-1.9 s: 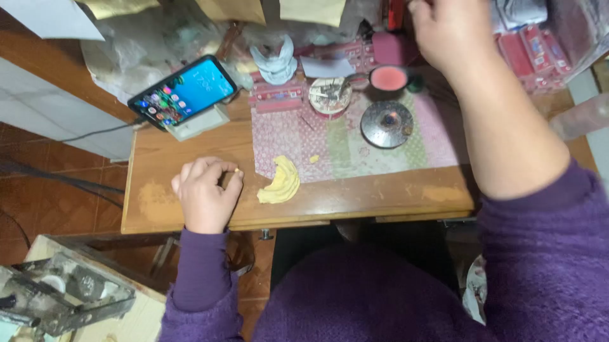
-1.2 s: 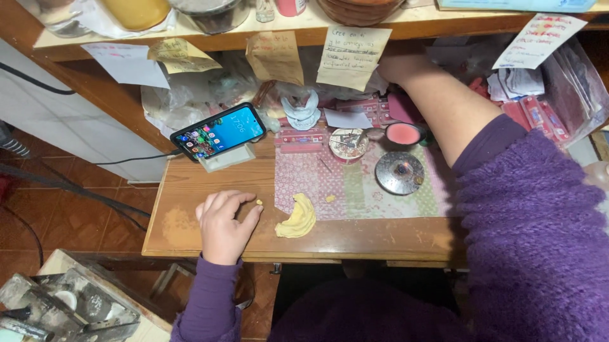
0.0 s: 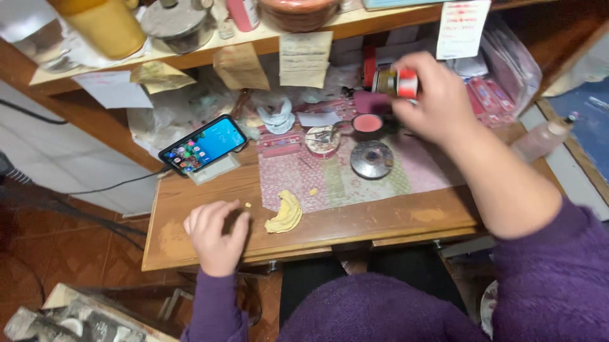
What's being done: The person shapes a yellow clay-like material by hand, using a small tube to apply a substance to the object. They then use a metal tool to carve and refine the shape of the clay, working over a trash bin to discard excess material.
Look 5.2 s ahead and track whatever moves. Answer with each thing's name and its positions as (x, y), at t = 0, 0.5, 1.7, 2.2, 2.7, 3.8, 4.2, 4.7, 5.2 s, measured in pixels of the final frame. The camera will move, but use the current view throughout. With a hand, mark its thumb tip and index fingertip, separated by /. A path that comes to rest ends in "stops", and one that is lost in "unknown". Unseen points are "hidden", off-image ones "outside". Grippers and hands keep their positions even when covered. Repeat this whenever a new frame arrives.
red and black glue box: (394, 82) (304, 255) (215, 207) stops
yellow and black glue tube: hidden hidden (324, 237) (341, 238) (341, 231) (304, 226) (295, 225) (298, 224) (297, 219)
metal pliers: hidden (451, 136) (451, 136) (451, 136) (451, 136) (383, 197) (350, 226) (327, 234) (326, 224)
translucent plastic cap: hidden hidden (340, 234) (399, 203) (443, 179) stops
small white plastic nozzle: hidden hidden hidden hidden (350, 227) (309, 219) (303, 216) (305, 217) (303, 213)
left hand: (247, 213)/(237, 204) (300, 264)/(308, 223) (330, 247)/(323, 220) (349, 243)/(340, 236) (335, 235)/(344, 236) (300, 235)/(308, 226) (298, 230)/(305, 219) (304, 229)/(295, 213) (301, 224)/(293, 210)
right hand: (398, 96)/(401, 70) (313, 275)/(315, 257) (327, 236)/(323, 233) (352, 234)/(363, 239) (440, 185)/(436, 176) unknown

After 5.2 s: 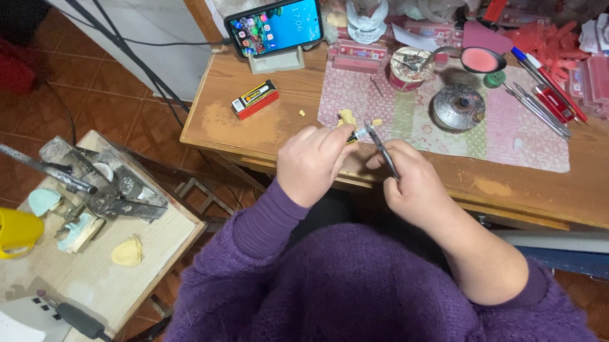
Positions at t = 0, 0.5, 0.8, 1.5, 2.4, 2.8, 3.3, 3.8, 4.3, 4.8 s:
yellow and black glue tube: (353, 136) (345, 139) (346, 139) (327, 136) (312, 185) (309, 186) (345, 198) (339, 195) (346, 217) (345, 195)
metal pliers: (383, 152) (380, 148) (382, 148) (364, 145) (584, 175) (568, 163) (582, 177) stops
small white plastic nozzle: (362, 131) (350, 136) (350, 137) (329, 133) (314, 183) (305, 182) (340, 196) (328, 193) (336, 213) (332, 192)
left hand: (356, 143)/(351, 126) (359, 146)/(335, 141) (354, 147)/(343, 137) (334, 144)/(329, 145) (310, 187)/(325, 182) (310, 193)/(308, 178) (348, 211)/(351, 190) (335, 203)/(347, 190) (332, 236)/(355, 205) (353, 212)/(342, 187)
right hand: (393, 180)/(369, 163) (387, 176)/(374, 167) (386, 166)/(376, 156) (369, 164)/(363, 155) (571, 181)/(588, 186) (568, 178)/(581, 181) (352, 203)/(343, 208) (343, 199)/(336, 203) (350, 225)/(342, 235) (339, 203)/(340, 183)

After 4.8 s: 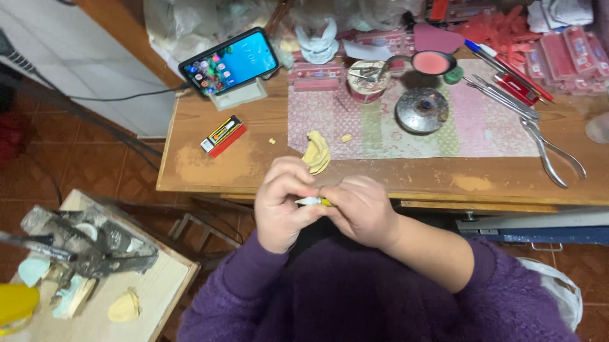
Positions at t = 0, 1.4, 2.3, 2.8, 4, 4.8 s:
yellow and black glue tube: (324, 201) (325, 177) (380, 151) (387, 166) (377, 189) (404, 171)
yellow horseshoe-shaped dental cast: (317, 152) (317, 152) (320, 154) (316, 159) (327, 168) (326, 178)
small white plastic nozzle: (308, 201) hidden (239, 157) stops
left hand: (332, 217)/(318, 194) (317, 159)/(298, 176) (310, 178)/(299, 152) (322, 187)/(307, 168) (330, 206)/(312, 180) (309, 208)/(302, 177)
right hand: (319, 210)/(317, 190) (320, 183)/(328, 171) (381, 156)/(389, 144) (373, 170)/(389, 158) (364, 192)/(374, 179) (403, 184)/(407, 164)

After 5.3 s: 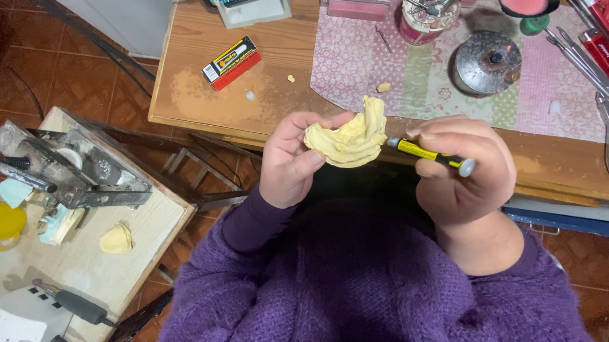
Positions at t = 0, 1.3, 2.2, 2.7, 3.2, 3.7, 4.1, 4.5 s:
yellow and black glue tube: (430, 155) (452, 155) outside (608, 77) (557, 102) (476, 142) (430, 147) (460, 144)
yellow horseshoe-shaped dental cast: (350, 137) (353, 136) (313, 123) (311, 111) (322, 115) (338, 121) stops
left hand: (323, 160)/(323, 123) (328, 161)/(324, 122) (285, 134)/(285, 107) (317, 149)/(290, 90) (327, 149)/(303, 86) (337, 161)/(315, 91) (346, 166)/(319, 95) (345, 163)/(319, 95)
right hand: (412, 163)/(430, 140) (435, 163)/(453, 140) outside (594, 93)/outside outside/(597, 100) (463, 152)/(488, 130) (412, 150)/(435, 134) (446, 142)/(471, 129)

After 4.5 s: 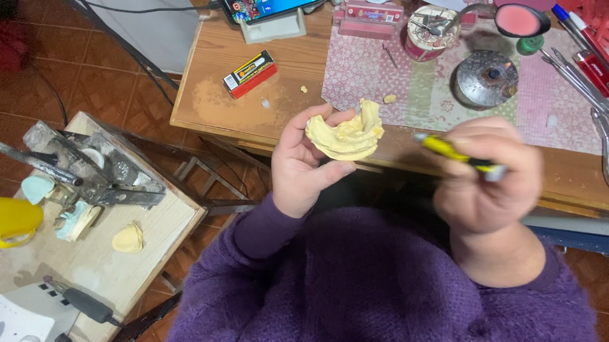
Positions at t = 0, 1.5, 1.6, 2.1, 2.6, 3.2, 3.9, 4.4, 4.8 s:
yellow and black glue tube: (459, 156) (586, 108) stops
yellow horseshoe-shaped dental cast: (346, 134) (318, 118) (326, 119) (333, 123) (367, 127) (377, 128) (381, 130) stops
small yellow cast fragment: (389, 99) (389, 99) (389, 99) (414, 116) (458, 126) (419, 141) (412, 136) stops
left hand: (350, 174)/(326, 110) (322, 152)/(295, 101) (333, 149)/(302, 101) (342, 152)/(311, 105) (372, 161)/(342, 107) (384, 163)/(356, 106) (389, 160)/(365, 103) (394, 158)/(372, 109) (394, 158)/(374, 112)
right hand: (446, 154)/(468, 142) (531, 109)/(534, 113) (439, 111)/(437, 105) (411, 119)/(419, 103) (464, 130)/(462, 114) (423, 143)/(428, 132) (413, 141)/(419, 129) (407, 140)/(417, 133) (408, 146)/(419, 133)

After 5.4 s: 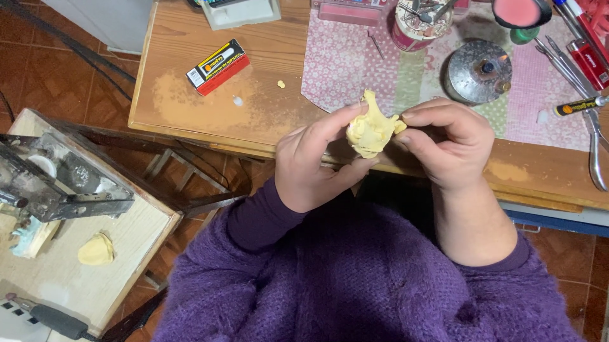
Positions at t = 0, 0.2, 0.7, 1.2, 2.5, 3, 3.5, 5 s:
yellow horseshoe-shaped dental cast: (370, 128) (370, 128) (372, 127) (372, 125) (365, 124) (359, 122) stops
small yellow cast fragment: (400, 126) (401, 126) (401, 126) (399, 122) (392, 124) (387, 121) stops
left hand: (378, 156)/(359, 107) (378, 155)/(358, 105) (379, 152)/(361, 105) (381, 145)/(365, 109) (373, 151)/(356, 106) (366, 152)/(338, 97) (363, 153)/(333, 96) (364, 153)/(332, 96)
right hand: (393, 138)/(408, 124) (396, 137)/(409, 123) (400, 132)/(412, 119) (397, 129)/(408, 116) (392, 125)/(398, 118) (394, 123)/(394, 115) stops

